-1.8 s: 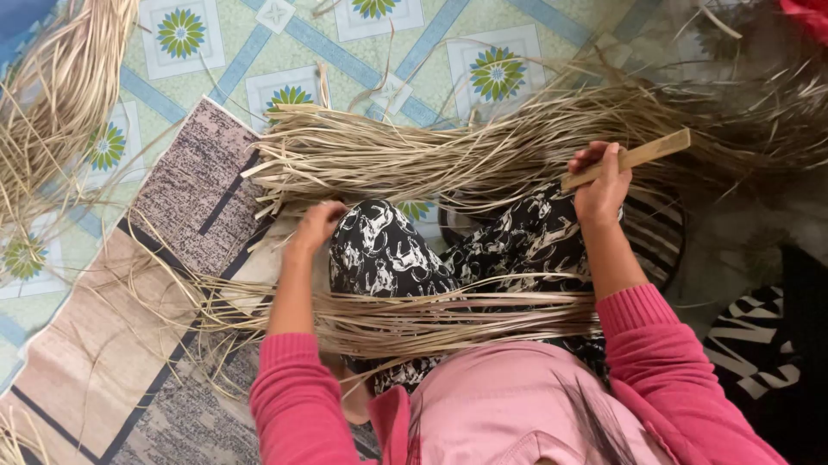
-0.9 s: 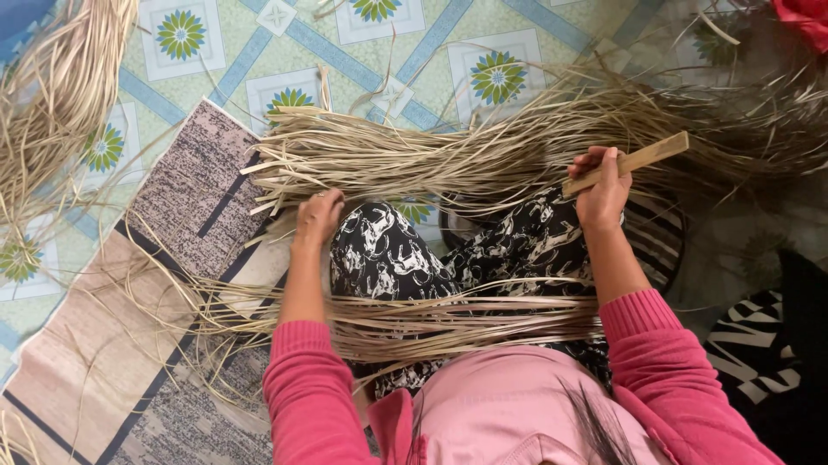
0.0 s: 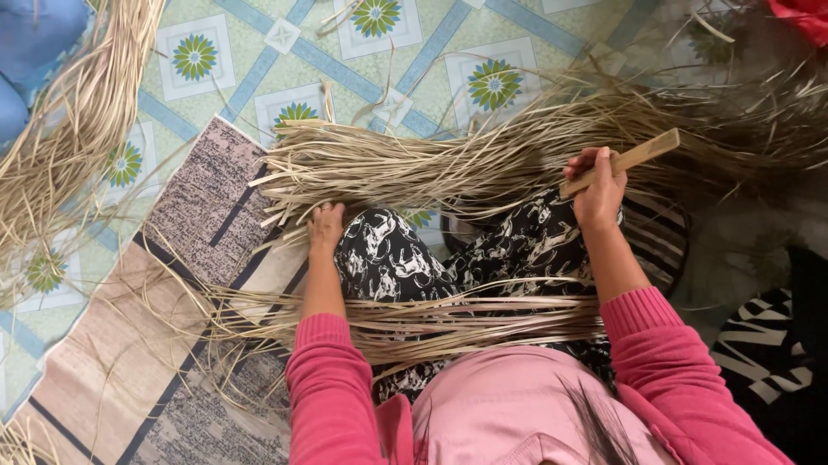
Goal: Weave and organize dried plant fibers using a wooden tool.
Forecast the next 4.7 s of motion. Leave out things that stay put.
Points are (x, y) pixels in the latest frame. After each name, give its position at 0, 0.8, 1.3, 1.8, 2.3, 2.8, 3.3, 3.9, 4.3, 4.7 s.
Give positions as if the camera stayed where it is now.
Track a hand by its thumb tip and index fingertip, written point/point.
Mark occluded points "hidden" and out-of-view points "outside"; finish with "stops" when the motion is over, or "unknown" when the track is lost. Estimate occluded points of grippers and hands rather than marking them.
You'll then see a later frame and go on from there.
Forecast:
flat wooden stick tool: (620, 163) (622, 166) (608, 159) outside (525, 200) (507, 210) (501, 224) (491, 235) (480, 239) (481, 232)
few dried fiber strands: hidden (339, 142) (463, 170) (588, 82) (463, 188) (491, 241) (501, 187) (507, 187) (519, 188) (482, 191)
left hand: (341, 221)/(342, 214) (321, 165)/(326, 164) (369, 214)/(386, 203) (243, 213)/(256, 218) (450, 191)/(459, 175) (476, 246)/(482, 247) (493, 252)/(482, 262) (488, 265)/(481, 273) (478, 266)/(483, 254) (488, 274)/(494, 277)
right hand: (606, 149)/(587, 152) (608, 150)/(589, 155) (567, 150)/(560, 151) outside (505, 193)/(478, 208) (488, 220)/(503, 226) (489, 231)/(514, 233) (477, 243)/(504, 259) (464, 246)/(489, 253) (462, 238)/(482, 260)

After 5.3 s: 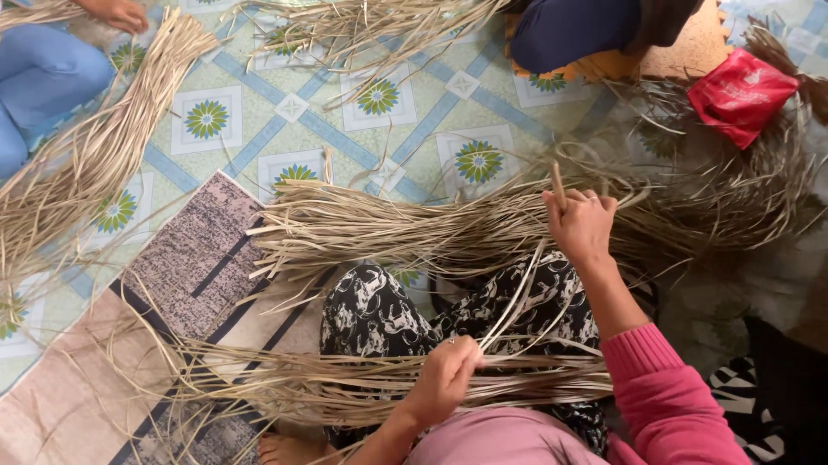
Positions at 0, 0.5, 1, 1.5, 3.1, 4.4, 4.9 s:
flat wooden stick tool: (560, 194) (474, 291) (467, 303) (508, 254) (617, 179) (572, 225) (524, 240)
few dried fiber strands: (520, 292) (451, 272) (439, 272) (492, 304) (539, 300) (493, 294) (503, 312)
left hand: (476, 357)/(471, 373) (460, 319)/(462, 323) (469, 329)/(471, 335) (488, 341)/(489, 357) (473, 375)/(469, 395) (467, 335)/(469, 351) (481, 349)/(484, 369)
right hand: (546, 194)/(547, 205) (458, 300)/(455, 296) (452, 306)/(470, 315) (491, 252)/(487, 249) (598, 182)/(615, 176) (610, 226)/(567, 214) (519, 244)/(520, 270)

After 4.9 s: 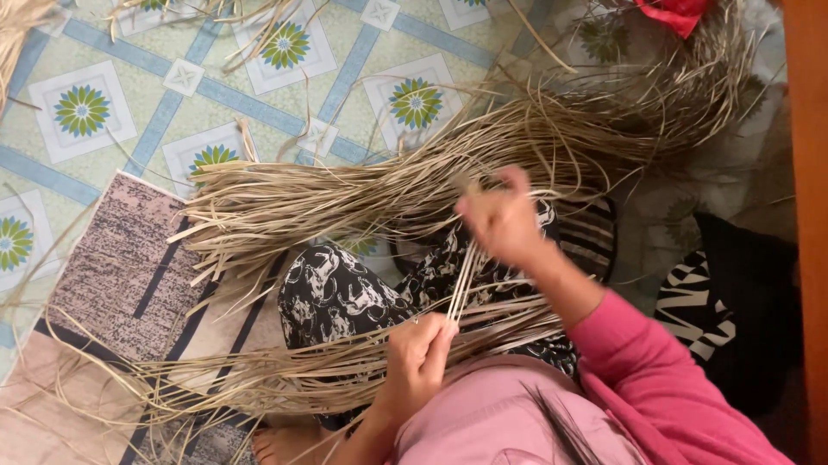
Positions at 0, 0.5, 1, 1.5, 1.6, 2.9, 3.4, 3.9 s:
flat wooden stick tool: (474, 194) (451, 322) (524, 334) (495, 306) (496, 303) (470, 253) (722, 92) (452, 264)
few dried fiber strands: (463, 280) (471, 227) (430, 252) (498, 197) (507, 200) (467, 300) (566, 251) (448, 295)
left hand: (446, 327)/(452, 346) (431, 293)/(426, 309) (402, 282)/(413, 291) (452, 313)/(452, 319) (453, 313)/(455, 319) (468, 311)/(464, 324) (474, 360)/(466, 385) (462, 304)/(460, 319)
right hand: (469, 201)/(476, 227) (424, 317)/(418, 297) (496, 325)/(454, 278) (460, 308)/(455, 296) (465, 302)/(461, 293) (453, 260)/(466, 281) (697, 99)/(694, 109) (440, 282)/(473, 301)

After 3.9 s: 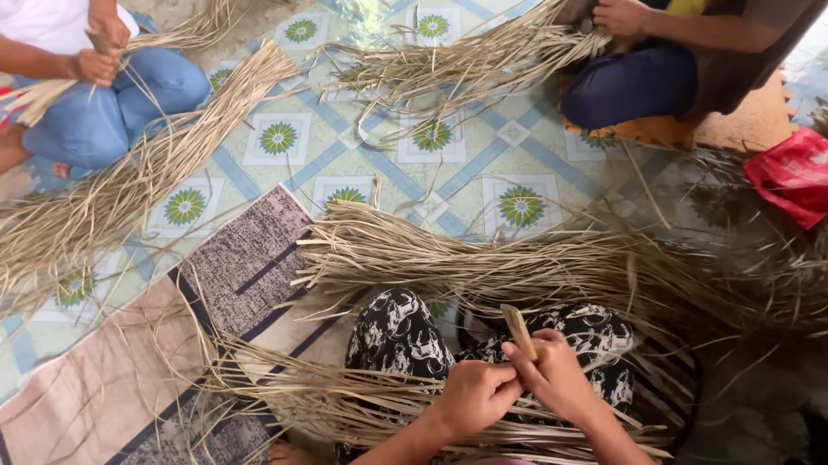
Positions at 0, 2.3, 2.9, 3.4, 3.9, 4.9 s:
flat wooden stick tool: (521, 338) (521, 367) (527, 365) (524, 361) (528, 326) (496, 344)
few dried fiber strands: (508, 366) (486, 391) (489, 391) (489, 387) (494, 347) (548, 325)
right hand: (507, 349)/(530, 381) (505, 375)/(523, 397) (507, 373)/(534, 397) (506, 370)/(533, 392) (512, 331)/(530, 351) (483, 348)/(506, 365)

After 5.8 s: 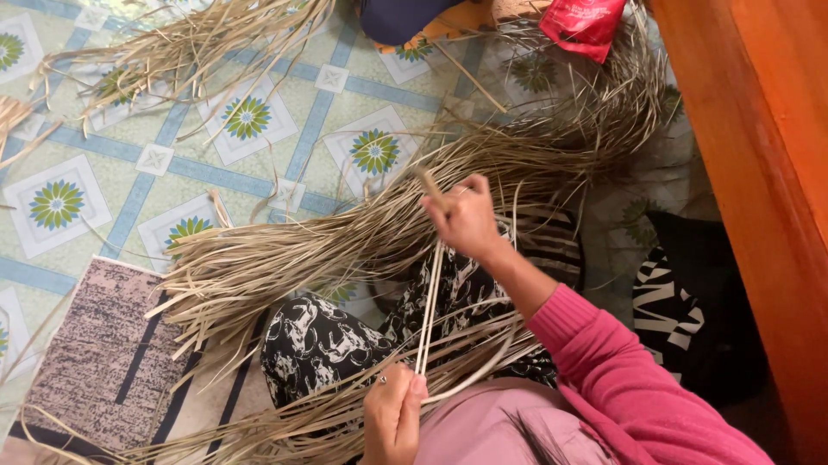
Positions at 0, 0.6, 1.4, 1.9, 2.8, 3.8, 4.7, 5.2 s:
flat wooden stick tool: (435, 194) (422, 394) (455, 249) (428, 251) (373, 341) (406, 291) (501, 126) (399, 313)
few dried fiber strands: (430, 307) (406, 275) (434, 307) (396, 331) (437, 282) (419, 328) (448, 293) (445, 251)
left hand: (416, 381)/(418, 404) (388, 323)/(402, 330) (427, 352)/(435, 351) (285, 387)/(263, 367) (403, 371)/(406, 368) (409, 337)/(414, 353) (415, 370)/(428, 386) (417, 357)/(421, 366)
right hand: (425, 192)/(419, 173) (407, 362)/(380, 340) (437, 241)/(445, 254) (434, 268)/(442, 269) (366, 348)/(399, 349) (401, 291)/(397, 277) (509, 129)/(503, 150) (383, 319)/(390, 318)

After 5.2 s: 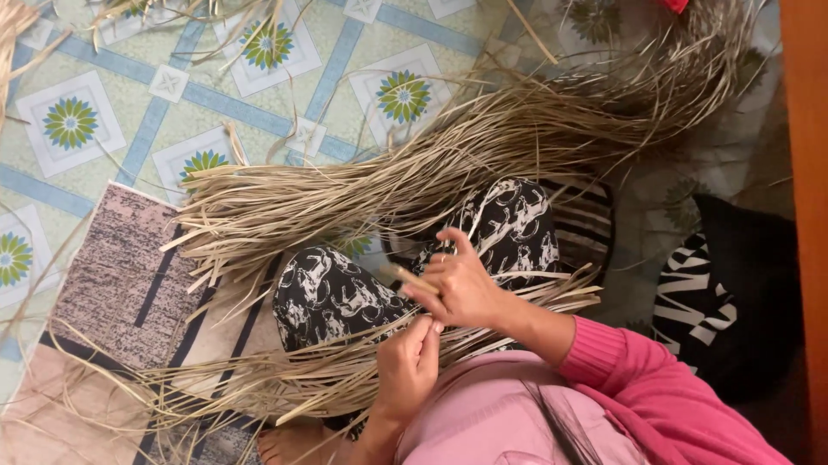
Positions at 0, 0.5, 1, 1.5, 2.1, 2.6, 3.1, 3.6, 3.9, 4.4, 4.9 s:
flat wooden stick tool: (422, 284) (555, 85) (422, 302) (566, 104) (414, 301) (379, 314) (386, 302) (518, 151) (402, 308) (444, 208) (389, 320)
few dried fiber strands: (479, 222) (489, 254) (487, 240) (495, 254) (322, 330) (468, 256) (471, 252) (459, 292) (477, 251) (434, 304) (454, 257)
left hand: (435, 329)/(437, 338) (432, 354)/(440, 374) (436, 328)/(443, 331) (437, 350)/(437, 361) (421, 333)/(418, 336) (405, 328)/(411, 343) (407, 344)/(419, 340) (414, 351)/(426, 372) (421, 345)/(423, 342) (410, 364)/(421, 377) (406, 357)/(406, 372)
right hand: (405, 289)/(411, 287) (540, 101)/(549, 117) (409, 309)/(423, 309) (553, 112)/(565, 101) (387, 307)/(427, 319) (377, 316)/(371, 302) (387, 301)/(366, 291) (505, 164)/(521, 192) (401, 319)/(416, 333) (441, 209)/(454, 235) (393, 323)/(382, 309)

